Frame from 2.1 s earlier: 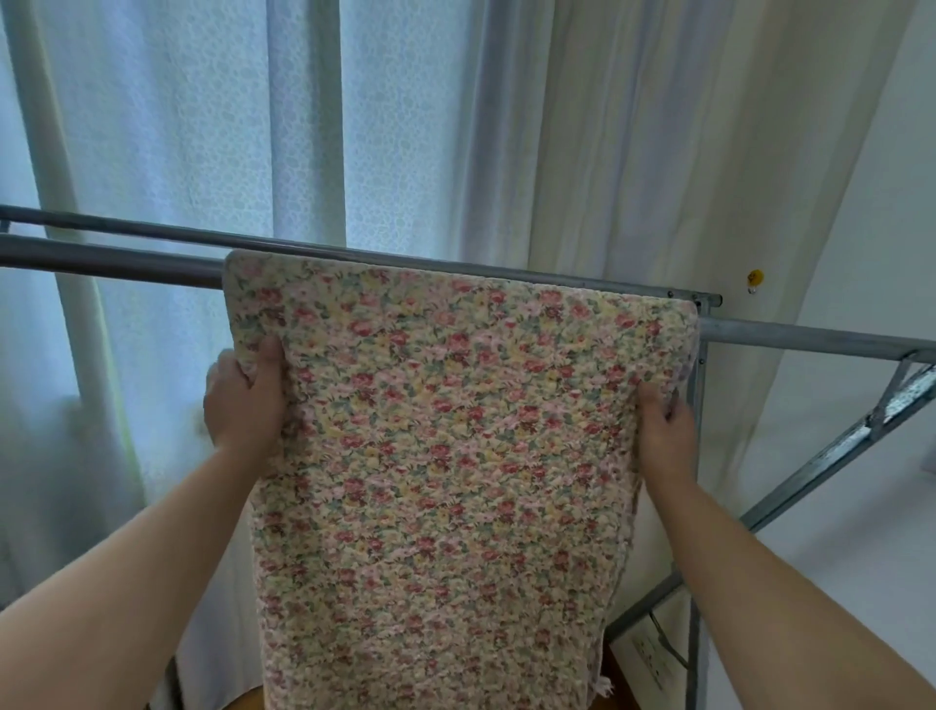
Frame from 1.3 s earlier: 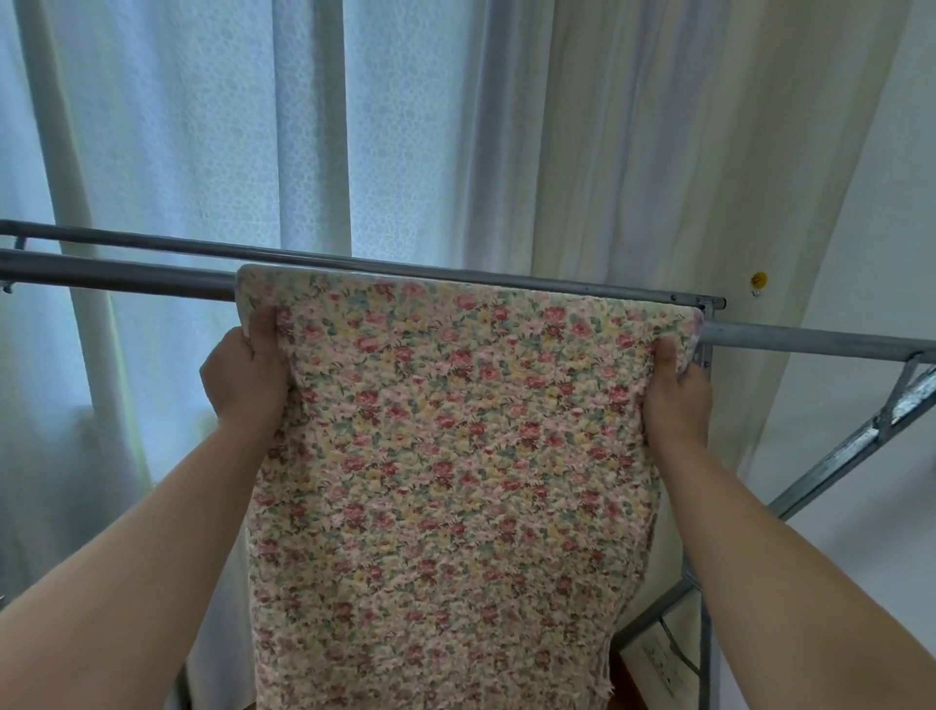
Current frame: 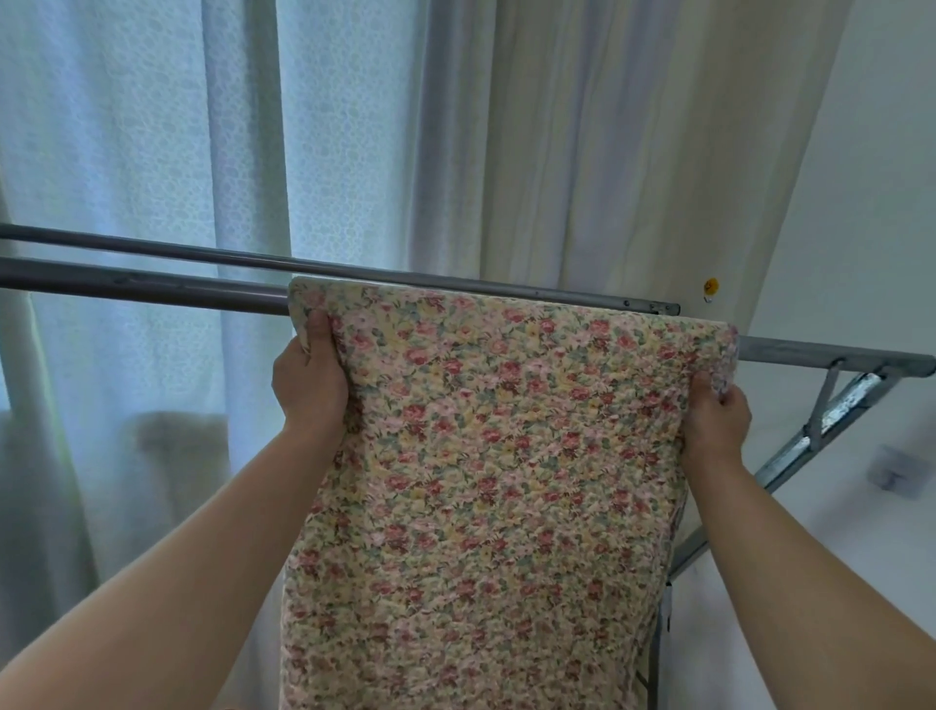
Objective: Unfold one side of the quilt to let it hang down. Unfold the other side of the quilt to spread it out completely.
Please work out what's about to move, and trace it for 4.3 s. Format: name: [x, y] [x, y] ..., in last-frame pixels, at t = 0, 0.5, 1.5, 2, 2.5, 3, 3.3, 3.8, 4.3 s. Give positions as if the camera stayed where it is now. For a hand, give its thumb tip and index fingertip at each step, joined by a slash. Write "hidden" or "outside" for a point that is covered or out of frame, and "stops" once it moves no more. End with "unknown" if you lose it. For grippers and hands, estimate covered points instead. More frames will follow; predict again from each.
floral patchwork quilt: [494, 495] [509, 497] [521, 479] [530, 454] [530, 449] [541, 457] [532, 453] [518, 446] [500, 447]
left hand: [312, 306]/[342, 352] [365, 339]/[327, 305] [662, 328]/[636, 313] [733, 332]/[702, 327] [669, 299]/[687, 300] [682, 350]/[658, 320] [659, 343]/[668, 322] [614, 344]/[620, 323] [542, 330]/[554, 299]
right hand: [699, 371]/[691, 381] [708, 378]/[726, 370] [711, 369]/[709, 369] [720, 370]/[713, 364] [738, 344]/[746, 388] [722, 332]/[715, 322] [683, 311]/[676, 328] [685, 309]/[681, 336] [687, 310]/[680, 334]

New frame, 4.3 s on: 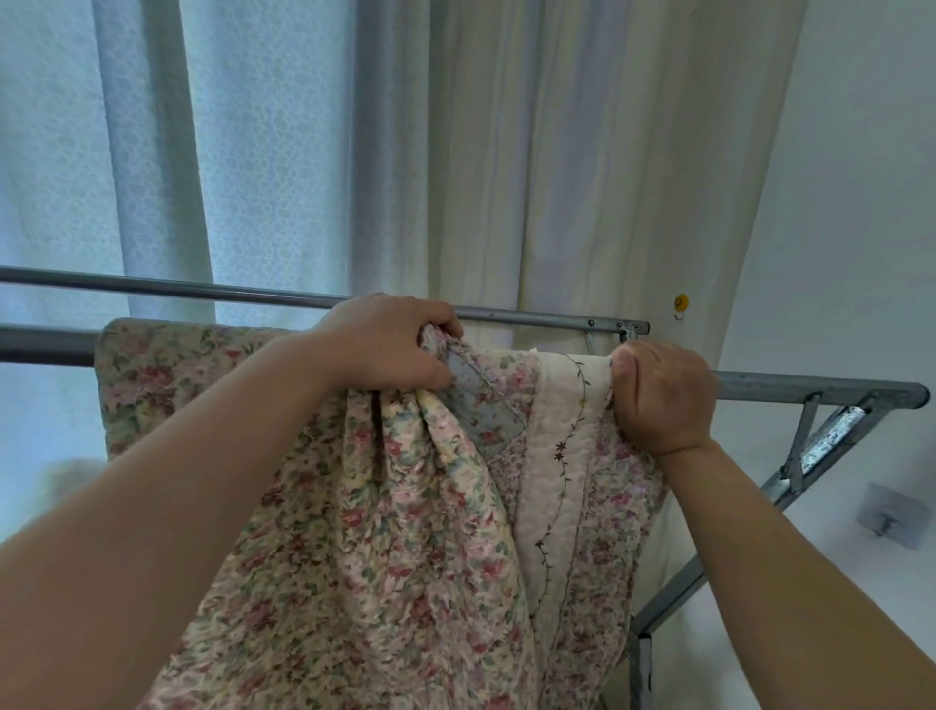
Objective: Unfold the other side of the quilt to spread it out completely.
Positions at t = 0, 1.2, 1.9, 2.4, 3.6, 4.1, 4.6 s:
floral patchwork quilt: [402, 520] [375, 521] [379, 521] [318, 525] [200, 550] [158, 566] [164, 564]
left hand: [448, 373]/[468, 333] [372, 364]/[399, 319] [367, 358]/[392, 317] [282, 347]/[306, 309] [151, 321]/[176, 304] [82, 285]/[95, 268] outside/[58, 283]
right hand: [629, 342]/[626, 368] [494, 330]/[504, 374] [447, 320]/[453, 364] [422, 321]/[438, 361] [236, 305]/[264, 354] [243, 310]/[263, 358] [249, 309]/[274, 361]

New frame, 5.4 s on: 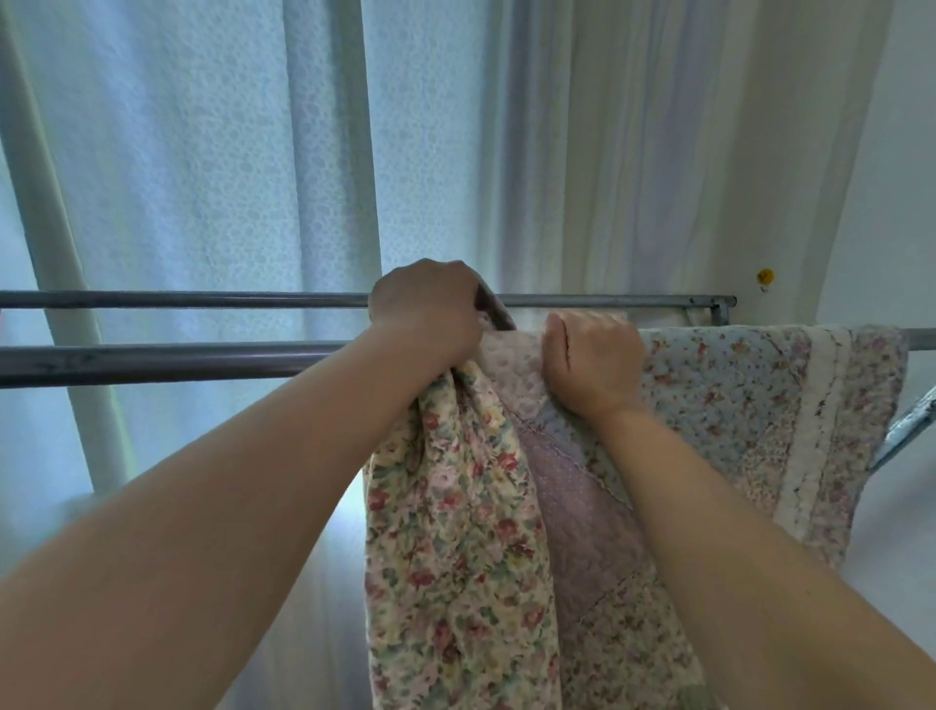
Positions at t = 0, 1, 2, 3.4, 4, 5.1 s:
floral patchwork quilt: [592, 512] [519, 509] [467, 506] [394, 523] [323, 524] [258, 541]
left hand: [457, 315]/[489, 326] [342, 317]/[350, 303] [228, 309]/[229, 309] [238, 317]/[239, 322] [106, 303]/[91, 318] [39, 312]/[7, 282]
right hand: [559, 310]/[561, 348] [470, 290]/[474, 331] [457, 314]/[467, 358] [344, 311]/[367, 362] [337, 309]/[363, 353] [191, 301]/[217, 358]

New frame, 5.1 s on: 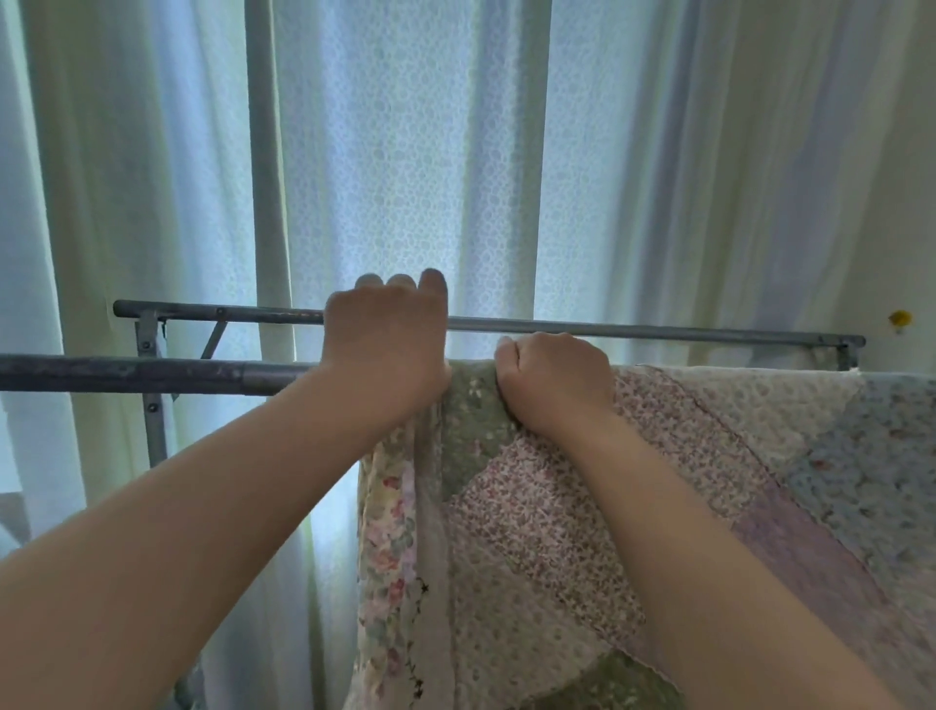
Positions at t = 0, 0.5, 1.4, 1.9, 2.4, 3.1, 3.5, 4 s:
floral patchwork quilt: [614, 549] [607, 552] [561, 554] [511, 579] [558, 576] [505, 615] [532, 606] [518, 606]
left hand: [418, 337]/[415, 312] [389, 325]/[391, 332] [267, 325]/[249, 322] [308, 464]/[330, 488] [280, 445]/[296, 470] [272, 427]/[246, 413] [279, 389]/[263, 364] [288, 506]/[294, 528]
right hand: [505, 330]/[523, 381] [514, 335]/[535, 391] [519, 335]/[532, 389] [336, 418]/[401, 363] [370, 411]/[400, 356] [216, 408]/[250, 416] [237, 375]/[229, 370] [276, 491]/[300, 517]

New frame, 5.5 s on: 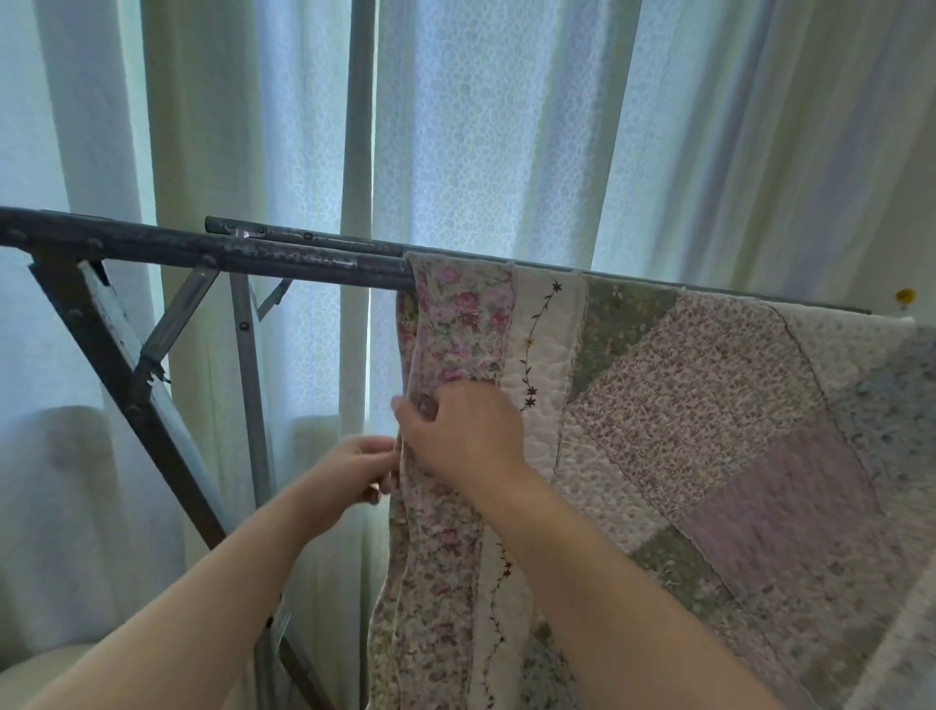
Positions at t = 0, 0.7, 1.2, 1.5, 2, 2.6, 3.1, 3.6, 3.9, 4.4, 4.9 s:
floral patchwork quilt: [680, 498] [691, 498] [679, 494] [678, 498] [672, 501] [680, 492] [700, 478] [725, 465] [762, 468] [801, 444] [873, 430]
left hand: [407, 463]/[416, 474] [433, 407]/[458, 403] [417, 425]/[428, 444] [392, 412]/[405, 429] [420, 400]/[433, 408] [435, 350]/[420, 301] [546, 312]/[537, 272] [686, 322]/[662, 292] [747, 331]/[726, 304] [896, 330]/[846, 316] outside/[931, 328]
right hand: [392, 392]/[431, 436] [399, 321]/[414, 357] [385, 453]/[415, 462] [386, 495]/[403, 508] [432, 437]/[431, 438] [506, 329]/[535, 269] [605, 322]/[625, 277] [714, 336]/[730, 296] [792, 349]/[807, 308] [863, 353]/[886, 319] outside

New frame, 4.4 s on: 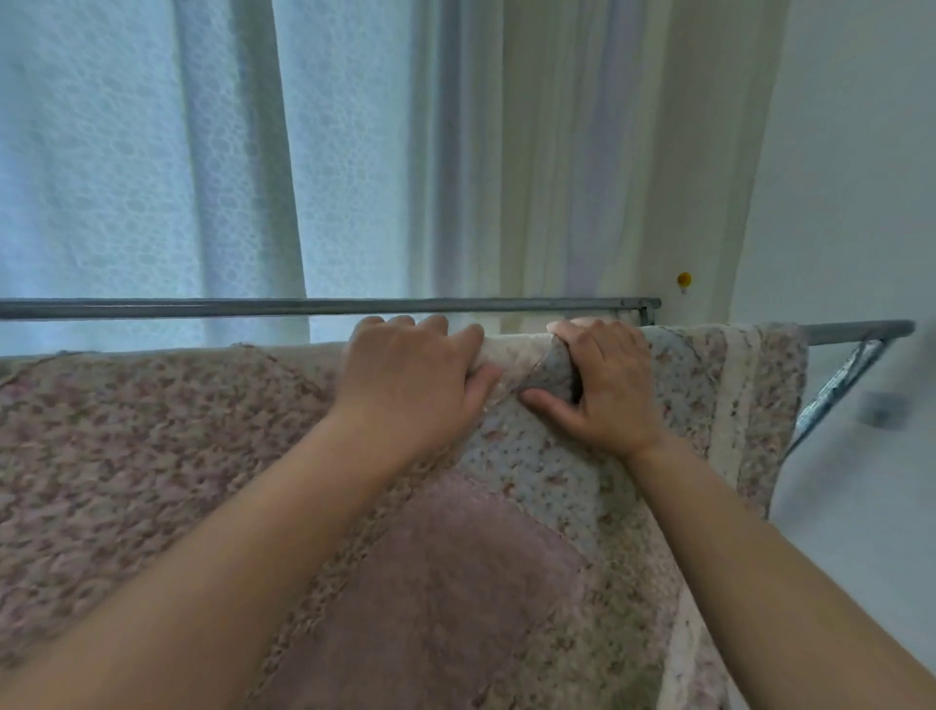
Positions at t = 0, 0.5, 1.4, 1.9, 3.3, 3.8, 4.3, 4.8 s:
floral patchwork quilt: [431, 534] [554, 480] [671, 461] [727, 467] [782, 488] [778, 504] [772, 513] [769, 518]
left hand: [502, 357]/[467, 341] [648, 355]/[601, 335] [721, 363]/[670, 336] [770, 345]/[711, 327] [751, 431]/[746, 402] [780, 453]/[792, 477] [761, 477]/[777, 499] [785, 461]/[791, 471]
right hand: [518, 382]/[553, 330] [640, 372]/[663, 323] [721, 366]/[731, 318] [741, 364]/[746, 319] [745, 387]/[764, 394] [726, 424]/[775, 434] [740, 390]/[774, 387] [737, 420]/[763, 420]

